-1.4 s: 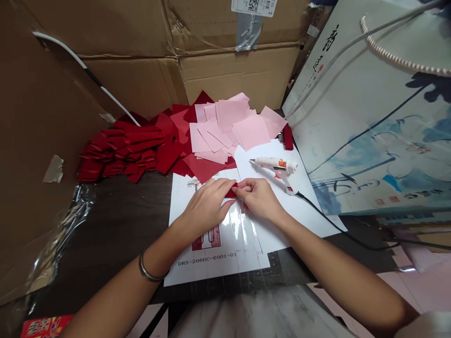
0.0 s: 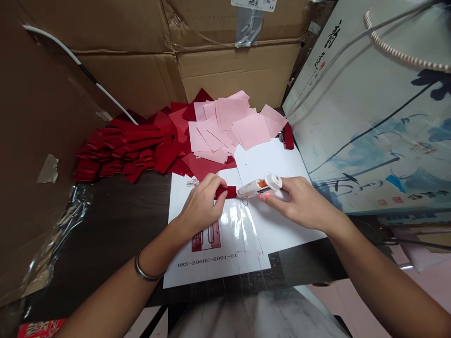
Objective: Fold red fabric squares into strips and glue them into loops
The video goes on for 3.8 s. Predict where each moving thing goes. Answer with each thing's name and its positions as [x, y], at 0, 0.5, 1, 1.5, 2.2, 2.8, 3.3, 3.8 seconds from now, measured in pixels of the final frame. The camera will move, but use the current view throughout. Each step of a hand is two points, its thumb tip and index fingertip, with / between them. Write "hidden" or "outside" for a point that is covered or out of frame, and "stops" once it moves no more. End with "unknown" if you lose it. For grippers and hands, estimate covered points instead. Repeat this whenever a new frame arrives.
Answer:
dark red fabric strip: [227, 192] [226, 193] [227, 193] [226, 193] [227, 194] [228, 194] [235, 190] [237, 201]
white hot glue gun: [262, 187] [261, 188] [261, 186] [261, 183] [269, 184] [279, 165] stops
left hand: [225, 192]/[228, 190] [225, 193]/[228, 196] [225, 194]/[227, 196] [226, 194]/[227, 196] [226, 194]/[227, 197] [228, 201]/[229, 196] [225, 191]/[232, 188] [232, 201]/[235, 196]
right hand: [262, 195]/[271, 202] [261, 196]/[270, 202] [260, 195]/[273, 202] [259, 191]/[263, 194] [265, 192]/[266, 193] [274, 174]/[278, 179] [275, 186]/[308, 153] [239, 200]/[238, 201]

